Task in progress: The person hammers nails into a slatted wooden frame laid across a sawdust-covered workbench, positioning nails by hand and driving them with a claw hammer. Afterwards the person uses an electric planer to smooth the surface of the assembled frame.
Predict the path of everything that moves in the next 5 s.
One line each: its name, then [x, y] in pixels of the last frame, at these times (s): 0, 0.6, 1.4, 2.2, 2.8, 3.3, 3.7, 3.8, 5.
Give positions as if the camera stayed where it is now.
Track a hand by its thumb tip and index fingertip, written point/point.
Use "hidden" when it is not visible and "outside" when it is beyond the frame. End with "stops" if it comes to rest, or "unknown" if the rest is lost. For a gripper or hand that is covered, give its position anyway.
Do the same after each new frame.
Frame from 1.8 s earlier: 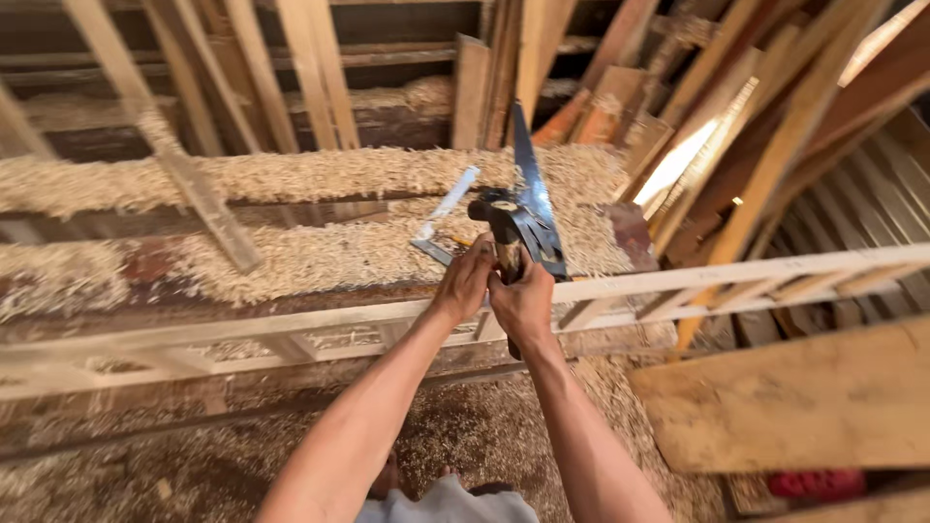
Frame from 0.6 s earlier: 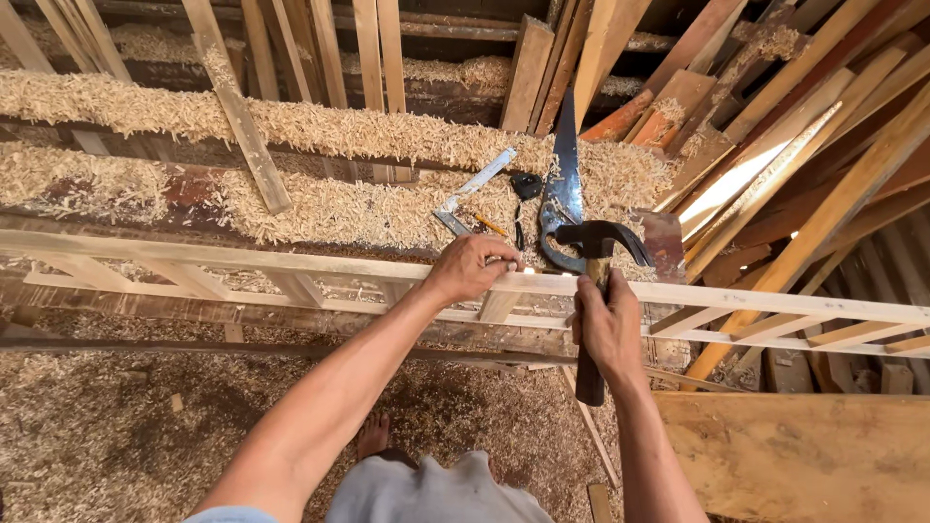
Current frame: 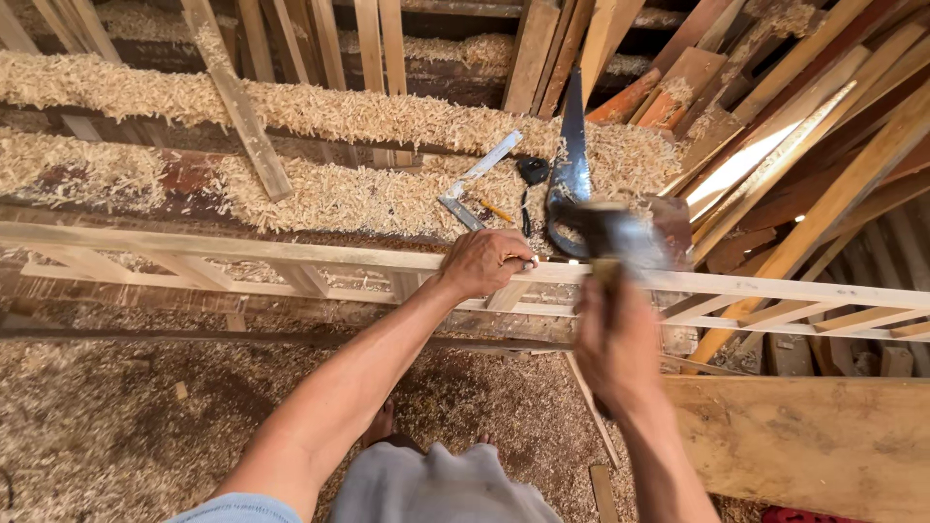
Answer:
claw hammer with wooden handle: [607, 273] [576, 278] [540, 357] [474, 323] [611, 301] [603, 269] [568, 282] [610, 269] [554, 238]
left hand: [524, 266]/[528, 266] [521, 270]/[518, 273] [498, 281]/[491, 272] [494, 283]/[490, 273] [496, 281]/[492, 278] [505, 290]/[497, 280] [500, 287]/[495, 282] [511, 293]/[488, 282] [496, 225]/[505, 211]
right hand: [590, 280]/[595, 265] [563, 281]/[572, 268] [532, 354]/[527, 357] [475, 333]/[478, 332] [586, 318]/[590, 311] [593, 280]/[594, 283] [558, 279]/[573, 275] [597, 275]/[598, 282] [521, 251]/[534, 241]

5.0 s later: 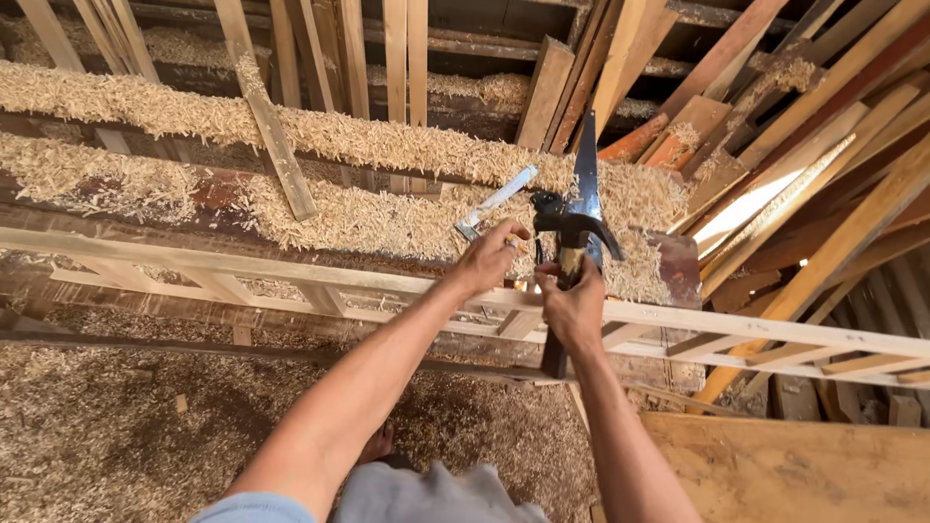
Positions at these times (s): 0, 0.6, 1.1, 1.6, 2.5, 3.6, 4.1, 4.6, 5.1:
claw hammer with wooden handle: [571, 264] [577, 259] [596, 277] [623, 316] [579, 316] [571, 321] [570, 325] [530, 290] [484, 284]
small metal nail: hidden [525, 256] [534, 279] [539, 300] hidden hidden hidden hidden hidden
left hand: [514, 250]/[523, 237] [522, 254]/[524, 233] [529, 282]/[533, 281] [532, 303]/[533, 306] [512, 252]/[519, 264] [503, 229]/[512, 217] [437, 268]/[443, 267] [443, 279]/[442, 283] [441, 283]/[442, 289]
right hand: [539, 275]/[551, 267] [538, 264]/[562, 255] [576, 276]/[578, 280] [600, 312]/[608, 295] [581, 324]/[580, 330] [561, 332]/[574, 331] [556, 324]/[574, 325] [520, 305]/[529, 299] [464, 292]/[471, 290]

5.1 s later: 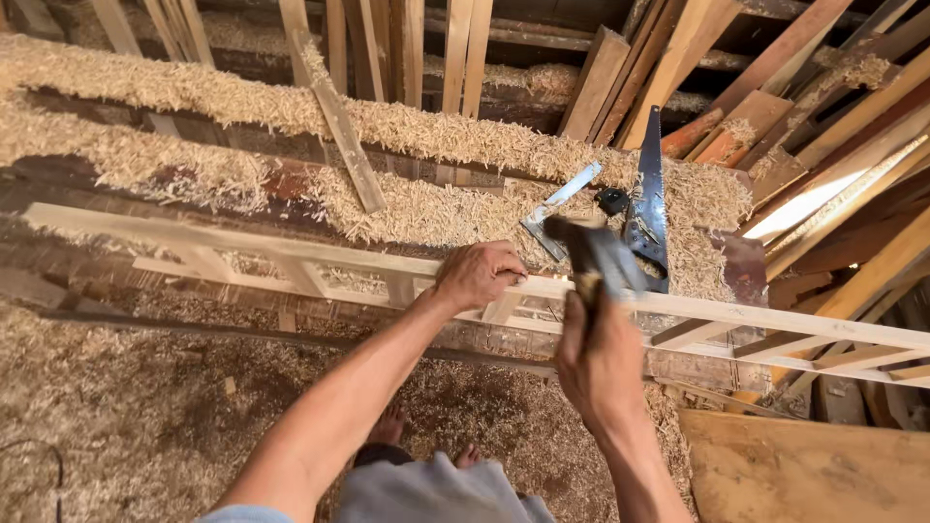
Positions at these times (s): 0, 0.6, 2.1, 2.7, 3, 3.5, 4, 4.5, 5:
claw hammer with wooden handle: [591, 288] [631, 284] [457, 320] [449, 319] [446, 316] [521, 366] [552, 339] [746, 285] [740, 261]
left hand: [517, 280]/[516, 287] [516, 275]/[517, 275] [508, 263]/[495, 275] [509, 260]/[506, 270] [511, 259]/[509, 269] [503, 293]/[506, 276] [500, 294]/[502, 284] [502, 295]/[502, 288] [511, 304]/[501, 293]
right hand: [572, 296]/[574, 293] [608, 296]/[622, 280] [457, 335]/[464, 332] [447, 336]/[456, 329] [437, 331]/[452, 319] [516, 361]/[510, 359] [561, 323]/[545, 332] [668, 332]/[642, 338] [668, 316]/[647, 319]

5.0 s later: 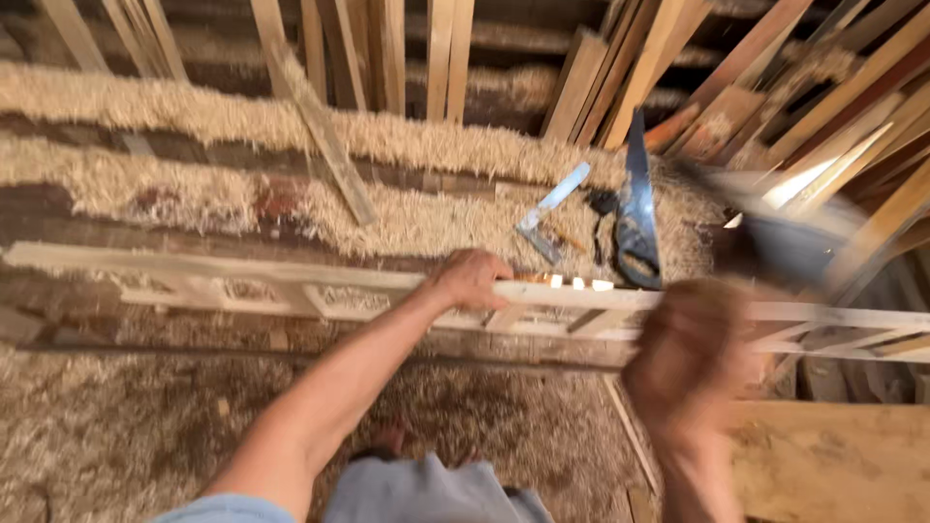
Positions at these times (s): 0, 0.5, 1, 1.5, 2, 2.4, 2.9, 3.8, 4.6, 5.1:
claw hammer with wooden handle: [748, 269] [707, 292] [523, 255] [534, 245] [591, 280] [604, 299] [590, 300] [578, 296] [564, 310] [464, 360]
small metal nail: hidden hidden hidden [505, 254] [520, 283] [521, 286] [521, 289] hidden hidden hidden
left hand: [512, 311]/[501, 300] [514, 277]/[506, 283] [476, 224]/[502, 228] [506, 248]/[509, 267] [515, 292]/[522, 286] [514, 294]/[517, 292] [504, 260]/[516, 255] [486, 230]/[503, 232] [416, 292]/[403, 281] [410, 286]/[413, 264]
right hand: [682, 325]/[659, 326] [614, 310]/[610, 308] [493, 272]/[507, 265] [503, 257]/[524, 253] [585, 281]/[576, 290] [582, 316]/[583, 290] [583, 329]/[586, 307] [565, 305]/[564, 302] [552, 319]/[565, 325] [459, 358]/[452, 362]

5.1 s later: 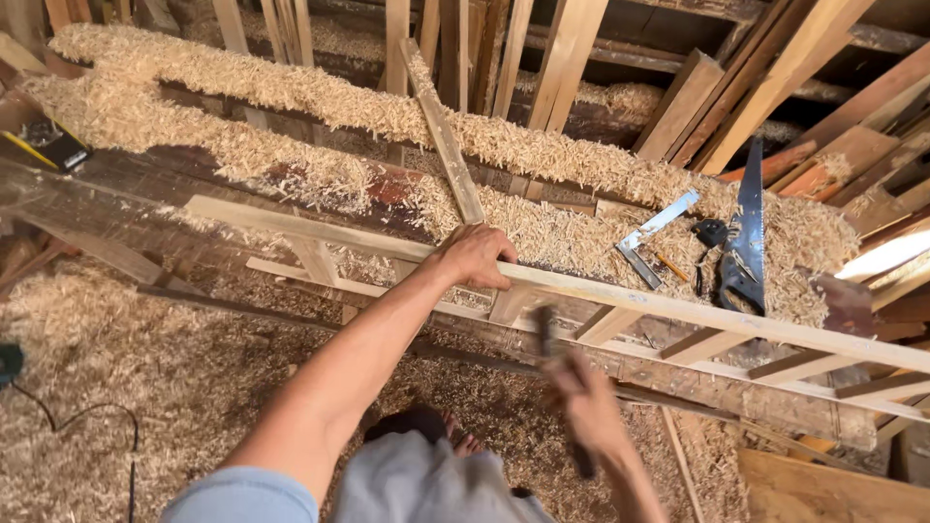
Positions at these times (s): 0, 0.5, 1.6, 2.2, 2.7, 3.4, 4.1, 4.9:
claw hammer with wooden handle: [558, 372] [460, 322] [494, 335] [472, 366] [592, 322] [530, 250] [580, 257] [603, 301]
long slatted wooden frame: [709, 330] [715, 326] [724, 342] [722, 342] [708, 340] [700, 332] stops
small metal nail: hidden hidden hidden hidden hidden hidden [535, 261] [535, 281]
left hand: [505, 290]/[510, 270] [506, 287]/[508, 276] [507, 300]/[502, 296] [508, 311]/[497, 304] [518, 307]/[518, 295] [513, 222]/[536, 202] [532, 279]/[537, 277] [533, 293]/[541, 293]
right hand: [555, 369]/[544, 372] [453, 334]/[461, 316] [486, 338]/[493, 327] [481, 387]/[482, 375] [573, 325]/[568, 323] [512, 251]/[521, 246] [545, 257]/[573, 252] [592, 309]/[589, 309]

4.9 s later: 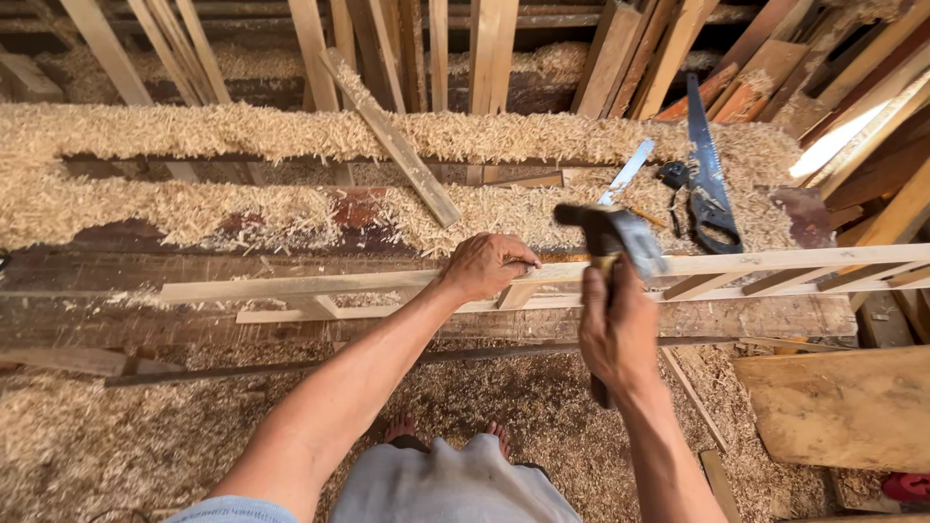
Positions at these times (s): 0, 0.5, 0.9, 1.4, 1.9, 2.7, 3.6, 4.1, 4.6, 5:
claw hammer with wooden handle: [604, 267] [643, 276] [592, 302] [577, 351] [471, 332] [547, 339] [602, 267] [528, 345] [531, 339] [590, 324]
long slatted wooden frame: [703, 275] [703, 275] [703, 275] [721, 273] [727, 271] [708, 270] [708, 278] [720, 278] stops
left hand: [526, 274]/[534, 272] [526, 281]/[531, 278] [530, 288]/[525, 255] [517, 284]/[490, 274] [483, 280]/[489, 275] [499, 286]/[497, 287] [507, 294]/[496, 290] [512, 292]/[492, 285] stops
right hand: [598, 278]/[591, 278] [624, 287]/[625, 266] [583, 304]/[582, 301] [579, 341]/[559, 347] [465, 340]/[474, 343] [534, 339]/[535, 338] [592, 274]/[597, 281] [527, 353]/[541, 344] [531, 350]/[542, 334] [581, 327]/[572, 312]

